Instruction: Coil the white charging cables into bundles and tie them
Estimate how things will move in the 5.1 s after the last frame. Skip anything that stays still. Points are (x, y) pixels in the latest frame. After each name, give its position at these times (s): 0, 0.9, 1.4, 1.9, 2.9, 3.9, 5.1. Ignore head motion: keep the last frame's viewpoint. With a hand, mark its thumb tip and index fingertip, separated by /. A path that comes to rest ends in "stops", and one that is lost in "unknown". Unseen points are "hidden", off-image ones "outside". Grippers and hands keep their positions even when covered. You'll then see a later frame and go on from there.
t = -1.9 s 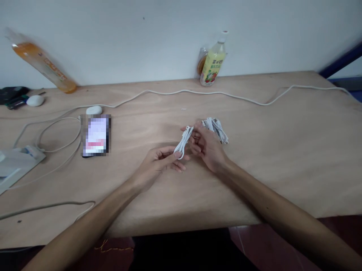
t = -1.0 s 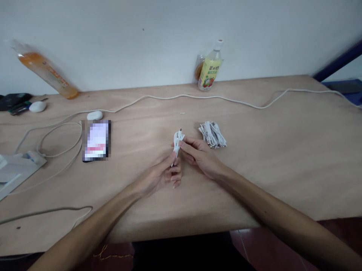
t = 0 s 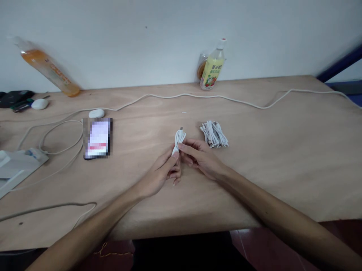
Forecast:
coiled white charging cable: (178, 143) (178, 144) (179, 145) (177, 144) (176, 159) (178, 147) (171, 145)
left hand: (184, 151)/(185, 160) (184, 152)/(186, 161) (185, 152)/(185, 161) (183, 151)/(186, 157) (179, 157)/(183, 155) (180, 156)/(184, 147) (175, 147)/(176, 150)
right hand: (175, 144)/(177, 152) (174, 146)/(177, 154) (173, 145)/(175, 151) (173, 147)/(175, 149) (176, 155)/(173, 154) (179, 149)/(175, 147) (178, 150)/(175, 145)

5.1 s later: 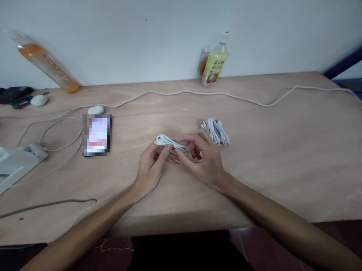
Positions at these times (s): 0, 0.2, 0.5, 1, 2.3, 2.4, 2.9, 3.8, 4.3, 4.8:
left hand: (175, 144)/(176, 147) (174, 144)/(176, 146) (174, 147)/(173, 137) (169, 143)/(171, 130) (173, 141)/(171, 141) (174, 142)/(172, 140) (179, 146)/(173, 142) (179, 146)/(172, 144) stops
right hand: (178, 148)/(175, 143) (178, 148)/(176, 144) (178, 148)/(179, 146) (178, 149)/(183, 149) (179, 149)/(176, 145) (180, 148)/(176, 145) (178, 150)/(174, 147) (177, 152)/(175, 147) stops

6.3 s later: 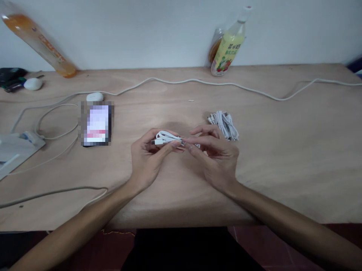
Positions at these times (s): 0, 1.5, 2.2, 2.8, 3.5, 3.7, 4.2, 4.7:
coiled white charging cable: (177, 140) (180, 143) (180, 142) (178, 143) (181, 146) stops
left hand: (186, 140)/(177, 137) (187, 141)/(185, 141) (190, 142)/(182, 134) (189, 147)/(183, 138) (186, 142)/(187, 123) (185, 141)/(188, 124) (189, 142)/(187, 129) (173, 128)/(187, 131)
right hand: (186, 144)/(182, 142) (189, 137)/(185, 140) (187, 142)/(181, 146) (188, 144)/(184, 150) (183, 139)/(186, 147) (182, 141)/(187, 148) (183, 143)/(180, 158) (179, 150)/(178, 158)

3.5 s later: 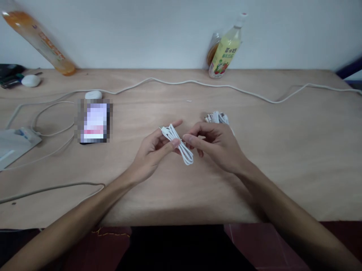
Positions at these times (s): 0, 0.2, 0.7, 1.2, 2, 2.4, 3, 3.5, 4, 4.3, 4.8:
coiled white charging cable: (178, 144) (177, 145) (177, 142) (177, 144) (191, 146) (195, 144) (196, 147) (190, 142) (187, 138) (184, 140) (184, 141)
left hand: (183, 140)/(185, 122) (182, 139)/(186, 123) (186, 140)/(184, 128) (171, 125)/(184, 130) (181, 135)/(194, 139) (182, 136)/(192, 142) (185, 141)/(188, 143) (193, 159)/(192, 138) (188, 147)/(194, 152) (189, 147)/(192, 158) (183, 141)/(190, 158)
right hand: (180, 137)/(183, 145) (179, 138)/(184, 146) (180, 141)/(177, 157) (176, 148)/(175, 156) (178, 144)/(192, 164) (181, 145)/(196, 160) (186, 131)/(195, 148) (185, 133)/(182, 136) (185, 132)/(177, 141) (182, 135)/(180, 144) (183, 134)/(183, 146)

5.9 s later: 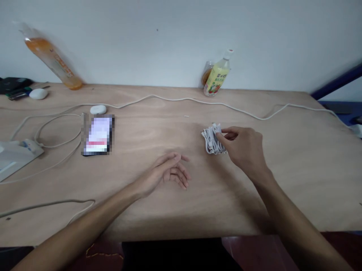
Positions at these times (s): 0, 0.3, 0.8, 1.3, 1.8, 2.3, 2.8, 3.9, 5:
bunch of white cable bundles: (213, 141) (213, 141) (212, 140) (208, 138) (177, 141) (155, 143) (154, 143) (163, 145) (167, 147)
left hand: (183, 155)/(189, 162) (183, 155)/(189, 162) (183, 155)/(189, 164) (178, 150)/(180, 158) (161, 146)/(162, 149) (152, 138)/(149, 135) (140, 130)/(144, 135) (147, 145)/(152, 139) (156, 138)/(157, 142)
right hand: (216, 131)/(215, 132) (214, 133)/(216, 131) (206, 132)/(219, 131) (200, 137)/(213, 134) (178, 128)/(183, 140) (166, 133)/(159, 141) (172, 136)/(163, 141) (177, 137)/(170, 142) (178, 139)/(174, 143)

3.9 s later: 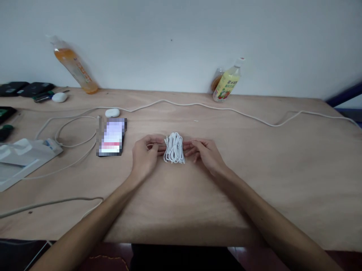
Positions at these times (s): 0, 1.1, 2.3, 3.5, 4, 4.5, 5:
coiled white charging cable: hidden hidden hidden (154, 143) (154, 148) (156, 150) (156, 150)
coiled white charging cable: hidden hidden (173, 148) (173, 148) (173, 148) (173, 146) (153, 142)
left hand: (158, 148)/(163, 142) (168, 141)/(168, 145) (161, 147)/(156, 152) (154, 146)/(148, 157) (154, 152)/(152, 160) (169, 148)/(165, 153) (155, 142)/(152, 149)

